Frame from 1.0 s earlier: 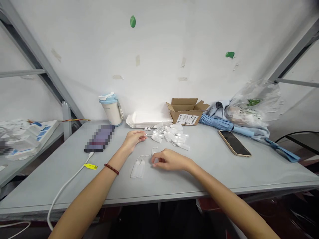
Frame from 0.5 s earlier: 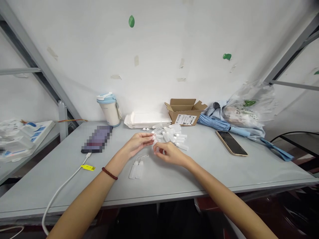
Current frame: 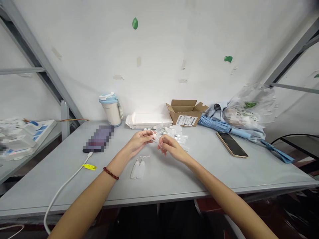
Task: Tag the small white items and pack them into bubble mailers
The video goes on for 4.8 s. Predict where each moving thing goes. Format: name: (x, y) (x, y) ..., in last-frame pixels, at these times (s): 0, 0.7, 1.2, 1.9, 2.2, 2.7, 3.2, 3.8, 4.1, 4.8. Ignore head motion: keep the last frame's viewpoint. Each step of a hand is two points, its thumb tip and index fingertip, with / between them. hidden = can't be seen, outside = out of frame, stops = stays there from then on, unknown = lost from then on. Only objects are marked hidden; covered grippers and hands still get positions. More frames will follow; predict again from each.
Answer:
left hand: (155, 136)/(156, 134) (158, 135)/(152, 143) (158, 136)/(158, 139) (159, 138)/(158, 141) (158, 135)/(156, 144) (160, 139)/(158, 140) (158, 136)/(157, 145) (159, 142)/(159, 143) (159, 136)/(157, 146) (160, 137)/(155, 147)
right hand: (160, 144)/(161, 144) (163, 140)/(162, 140) (164, 137)/(165, 138) (162, 137)/(161, 137) (162, 140)/(159, 138) (163, 137)/(161, 141) (163, 137)/(160, 139) (165, 134)/(168, 144) (162, 138)/(160, 139) (161, 139)/(160, 143)

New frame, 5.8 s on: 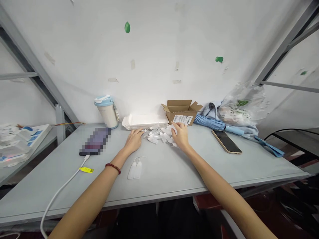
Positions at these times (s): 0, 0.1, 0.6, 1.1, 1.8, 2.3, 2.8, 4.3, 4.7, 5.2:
small translucent dropper bottle: (138, 171) (138, 171) (138, 171) (143, 172) (153, 141) (153, 142) (153, 142) (155, 140) stops
small white nozzle cap: hidden hidden hidden (137, 136) (147, 138) (149, 138) (149, 140) (151, 138) stops
left hand: (140, 136)/(146, 133) (140, 136)/(145, 133) (141, 136)/(145, 134) (136, 138)/(140, 137) (149, 140)/(149, 137) (151, 140)/(152, 139) (153, 138)/(147, 146) (155, 139)/(152, 145) (154, 138)/(153, 143) (153, 137)/(152, 145)
right hand: (173, 128)/(171, 122) (173, 128)/(171, 122) (145, 165)/(140, 161) (142, 175)/(139, 176) (155, 148)/(153, 146) (154, 147)/(154, 146) (155, 143)/(155, 143) (157, 138)/(159, 140) (157, 137)/(158, 139) (158, 140)/(157, 139)

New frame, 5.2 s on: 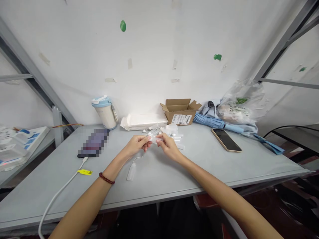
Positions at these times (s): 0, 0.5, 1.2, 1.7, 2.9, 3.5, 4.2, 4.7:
small translucent dropper bottle: (155, 139) (156, 140) (154, 140) (155, 141) (162, 134) hidden hidden hidden
small translucent dropper bottle: (131, 172) (131, 172) (131, 172) (131, 172) (131, 172) (130, 174) (145, 150) (153, 141)
small white nozzle cap: hidden hidden hidden hidden hidden hidden (141, 135) (148, 136)
left hand: (152, 137)/(151, 145) (154, 142)/(151, 149) (154, 138)/(150, 146) (154, 137)/(149, 148) (138, 138)/(147, 131) (138, 138)/(147, 129) (139, 136)/(143, 135) (149, 135)/(151, 133)
right hand: (157, 140)/(156, 139) (158, 135)/(164, 141) (156, 138)/(156, 140) (154, 142)/(153, 143) (161, 137)/(157, 132) (131, 184)/(126, 175) (145, 157)/(142, 154) (152, 144)/(154, 143)

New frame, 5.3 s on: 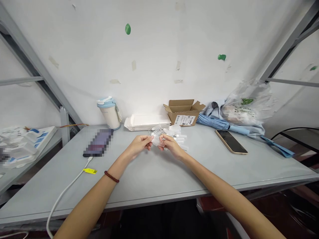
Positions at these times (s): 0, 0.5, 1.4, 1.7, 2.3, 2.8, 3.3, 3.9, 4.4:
left hand: (155, 137)/(151, 145) (156, 139)/(155, 139) (157, 139)/(157, 139) (156, 137)/(155, 142) (155, 136)/(152, 146) (157, 140)/(156, 142) (155, 135)/(154, 144) (156, 136)/(154, 145) (158, 140)/(156, 146)
right hand: (162, 143)/(162, 142) (161, 141)/(161, 139) (160, 138)/(161, 138) (159, 137)/(161, 139) (158, 142)/(154, 139) (160, 136)/(164, 143) (160, 136)/(159, 142) (158, 141)/(155, 141) (159, 139)/(163, 146)

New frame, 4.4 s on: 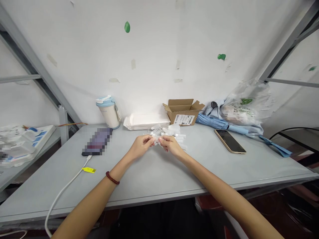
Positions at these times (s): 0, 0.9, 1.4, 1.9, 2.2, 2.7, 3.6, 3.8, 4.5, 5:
left hand: (157, 139)/(155, 145) (154, 135)/(153, 137) (154, 136)/(152, 139) (152, 138)/(153, 137) (153, 138)/(153, 137) (153, 138)/(152, 136) (156, 142)/(153, 141) (156, 143)/(153, 141) (156, 140)/(154, 144) (146, 133)/(145, 136)
right hand: (158, 138)/(162, 145) (160, 136)/(158, 137) (160, 135)/(159, 137) (160, 137)/(158, 139) (160, 137)/(159, 140) (160, 138)/(160, 141) (159, 142)/(159, 143) (159, 142)/(158, 142) (159, 141)/(159, 142) (157, 144)/(157, 131)

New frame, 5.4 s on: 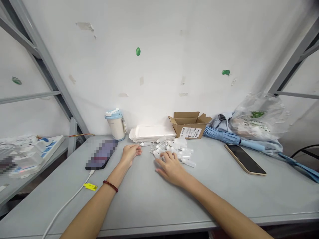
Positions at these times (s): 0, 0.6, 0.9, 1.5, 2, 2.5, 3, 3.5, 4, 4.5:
small translucent dropper bottle: hidden (160, 154) (162, 152) (164, 149) (165, 147) (164, 148) stops
left hand: (142, 145)/(140, 147) (153, 150)/(153, 151) (158, 152)/(158, 156) (157, 155)/(158, 148) (158, 153)/(157, 153) (158, 155)/(157, 153) (158, 154)/(157, 154) stops
right hand: (157, 169)/(155, 161) (163, 159)/(157, 157) (167, 151)/(164, 148) (169, 147)/(168, 146) (171, 145)/(170, 144) (171, 146)/(169, 145) stops

